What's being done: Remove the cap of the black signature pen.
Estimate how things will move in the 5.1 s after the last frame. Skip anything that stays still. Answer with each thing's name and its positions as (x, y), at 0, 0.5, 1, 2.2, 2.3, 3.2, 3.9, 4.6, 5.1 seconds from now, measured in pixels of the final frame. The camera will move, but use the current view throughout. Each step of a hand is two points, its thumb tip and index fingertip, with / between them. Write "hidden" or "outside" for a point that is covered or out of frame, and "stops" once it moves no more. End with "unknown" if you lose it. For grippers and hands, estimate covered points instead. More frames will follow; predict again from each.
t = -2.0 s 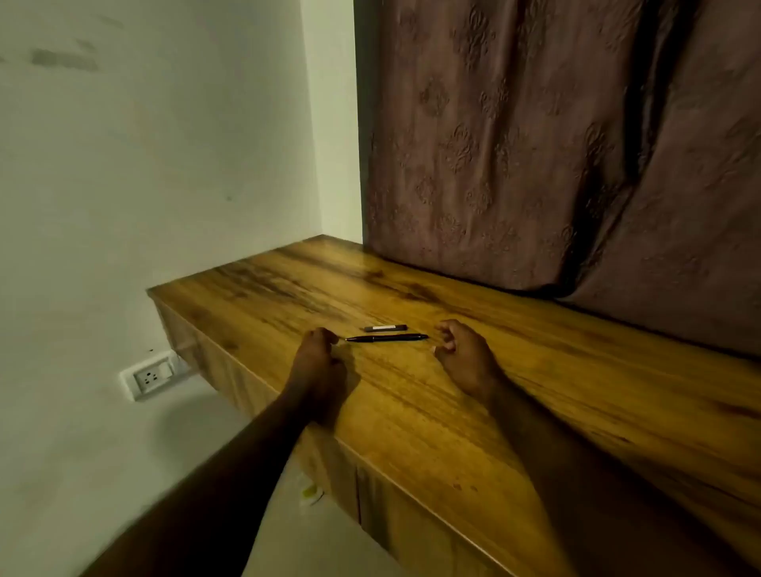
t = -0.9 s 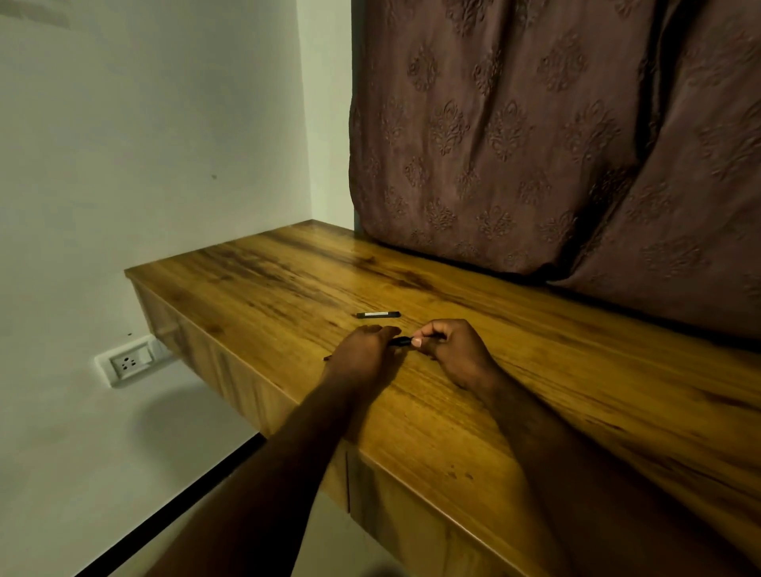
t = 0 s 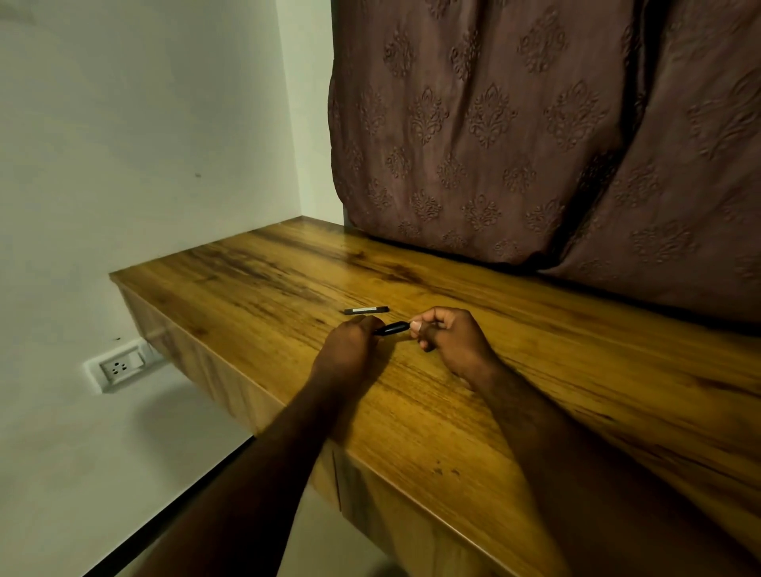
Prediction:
small black pen cap: (414, 325) (416, 328) (416, 327) (413, 327) (415, 327) (435, 329) stops
right hand: (416, 325)/(411, 325) (416, 329)/(411, 325) (417, 327)/(411, 325) (414, 326)/(409, 328) (419, 325)/(414, 326) (443, 321)/(433, 311) (454, 311)/(453, 308) (420, 338)/(417, 334) (426, 332)/(421, 332)

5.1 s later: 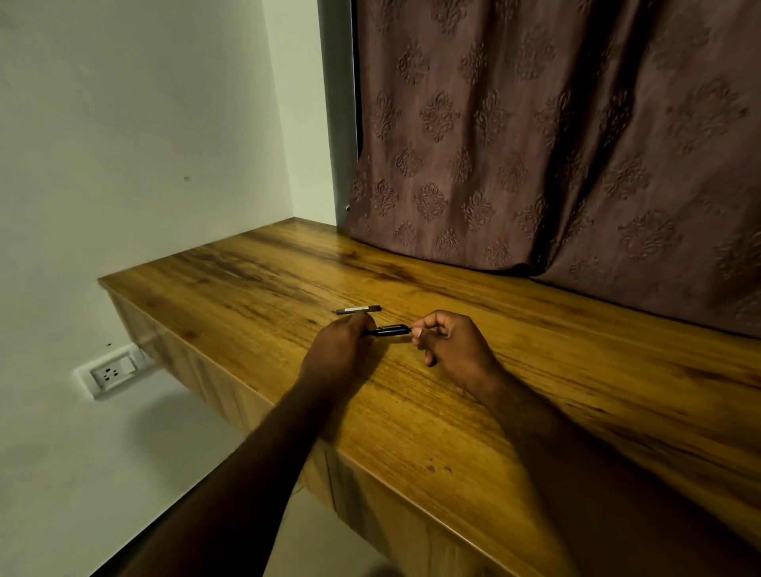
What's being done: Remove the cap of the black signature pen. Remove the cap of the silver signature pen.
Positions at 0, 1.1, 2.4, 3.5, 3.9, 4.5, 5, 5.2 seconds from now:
slim silver pen-like case: (357, 309) (357, 309) (357, 309) (357, 309) (357, 310) (320, 286) (359, 334) (362, 343)
dark square cap of the silver case: (376, 308) (376, 308) (376, 308) (376, 308) (376, 308) (331, 269) (379, 322) (386, 335)
tiny pale pen plug: hidden (422, 328) (445, 337) hidden hidden hidden hidden hidden
left hand: (383, 335)/(372, 333) (383, 334)/(375, 336) (375, 344)/(374, 343) (339, 306)/(337, 303) (350, 313)/(347, 313) (315, 299)/(313, 300) (347, 344)/(351, 348) (350, 353)/(352, 347)
right hand: (418, 329)/(412, 330) (425, 324)/(421, 328) (462, 324)/(455, 324) (413, 319)/(415, 329) (409, 320)/(411, 332) (419, 308)/(423, 326) (415, 319)/(410, 337) (419, 338)/(410, 338)

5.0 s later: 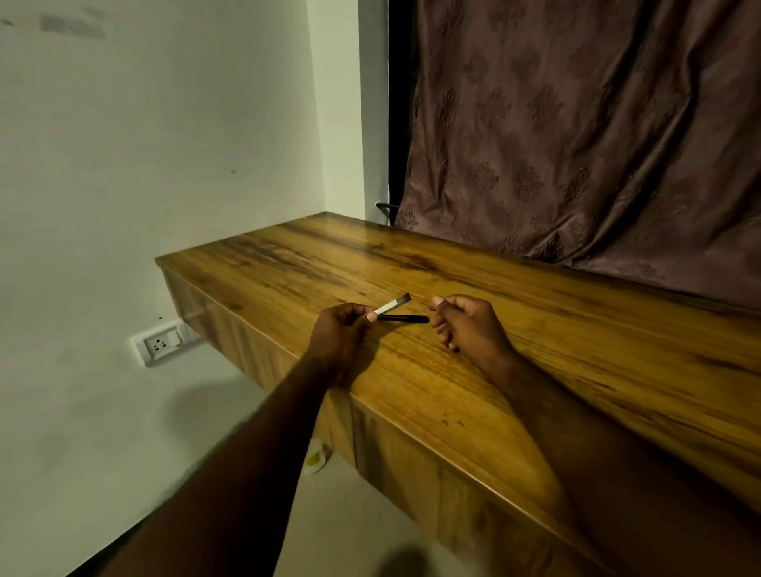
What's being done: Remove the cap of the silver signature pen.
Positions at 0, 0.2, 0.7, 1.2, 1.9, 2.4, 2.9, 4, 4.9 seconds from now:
slim silver pen-like case: (385, 308) (388, 316) (404, 323) (412, 326) (406, 322) (412, 320) (419, 321) (431, 315) (440, 323)
dark square cap of the silver case: (404, 299) (410, 310) (428, 321) (442, 324) (449, 341) stops
left hand: (374, 316)/(378, 319) (377, 325)/(379, 319) (397, 338)/(398, 324) (432, 328)/(418, 327) (425, 321)/(410, 328) (431, 324)/(419, 324) (425, 339)/(425, 319) (424, 323)/(430, 311) (439, 334)/(439, 319)
right hand: (437, 298)/(432, 314) (440, 315)/(431, 315) (435, 318)/(431, 321) (441, 317)/(438, 327) (450, 344)/(442, 341) (448, 304)/(447, 314) (443, 318)/(439, 324) (454, 307)/(449, 315) (470, 279)/(442, 316)

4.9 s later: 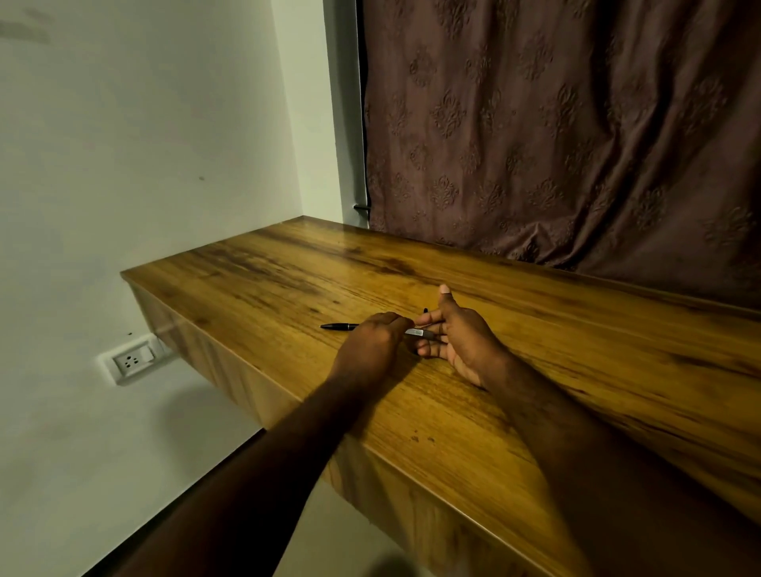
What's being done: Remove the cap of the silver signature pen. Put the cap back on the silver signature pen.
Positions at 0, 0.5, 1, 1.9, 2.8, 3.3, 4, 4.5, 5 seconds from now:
slim silver pen-like case: (410, 332) (403, 326) (400, 319) (395, 318) (379, 309) stops
left hand: (410, 343)/(411, 328) (421, 334)/(408, 329) (416, 327)/(402, 323) (410, 324)/(397, 328) (385, 315)/(381, 315) (378, 313)/(370, 307) (382, 316)/(378, 309) stops
right hand: (440, 286)/(414, 323) (463, 285)/(431, 315) (436, 307)/(426, 317) (440, 303)/(437, 309) (475, 290)/(469, 291) (475, 300)/(470, 302) (445, 323)/(451, 334) (443, 327)/(448, 336) (439, 328)/(447, 336)

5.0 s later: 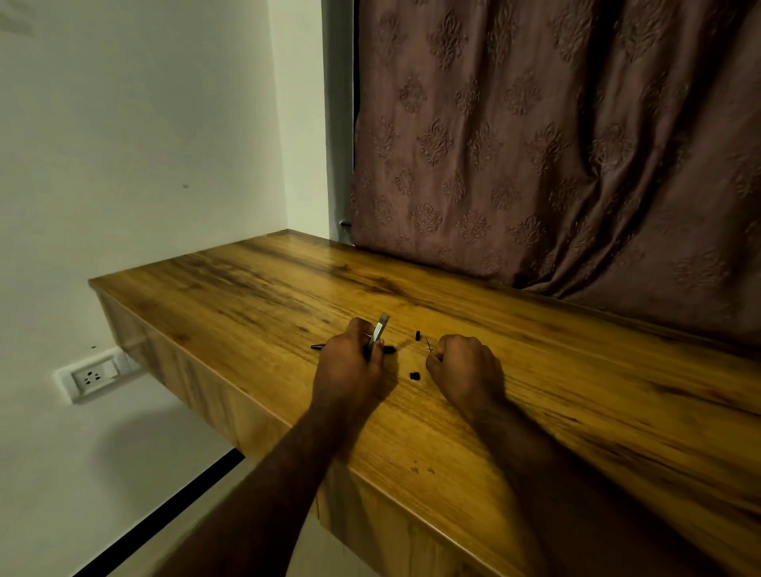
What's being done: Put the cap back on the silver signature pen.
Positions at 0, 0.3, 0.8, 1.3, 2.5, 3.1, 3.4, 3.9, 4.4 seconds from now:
slim silver pen-like case: (376, 333) (376, 333) (375, 332) (371, 342) (391, 345) stops
dark square cap of the silver case: (415, 376) (415, 376) (415, 376) (415, 376) (423, 336) (419, 340) stops
left hand: (380, 340)/(376, 334) (379, 340)/(375, 332) (375, 339)/(376, 335) (374, 348)/(375, 349) (401, 348)/(392, 351) (408, 350)/(399, 353) stops
right hand: (432, 351)/(440, 360) (431, 353)/(439, 361) (452, 331)/(462, 360) (422, 363)/(422, 363) (428, 336)/(426, 327) (421, 342)/(416, 333) stops

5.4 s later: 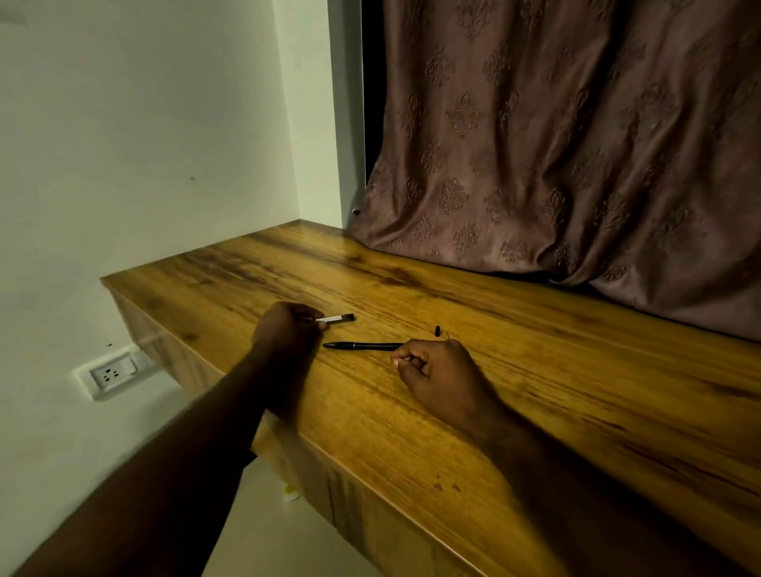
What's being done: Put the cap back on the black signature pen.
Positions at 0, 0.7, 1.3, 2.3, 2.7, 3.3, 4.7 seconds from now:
black pen: (366, 346) (366, 346) (372, 369) (393, 335) (392, 332) (363, 325) (388, 334)
left hand: (329, 324)/(324, 322) (308, 325)/(306, 342) (394, 357)/(386, 344) (404, 333)/(408, 304) (399, 331)/(399, 325) (383, 314)/(382, 318) (415, 331)/(399, 325)
right hand: (396, 358)/(390, 358) (435, 319)/(431, 348) (493, 309)/(476, 327) (439, 336)/(459, 338) (452, 340)/(463, 340) (419, 334)/(421, 339) (446, 329)/(444, 325)

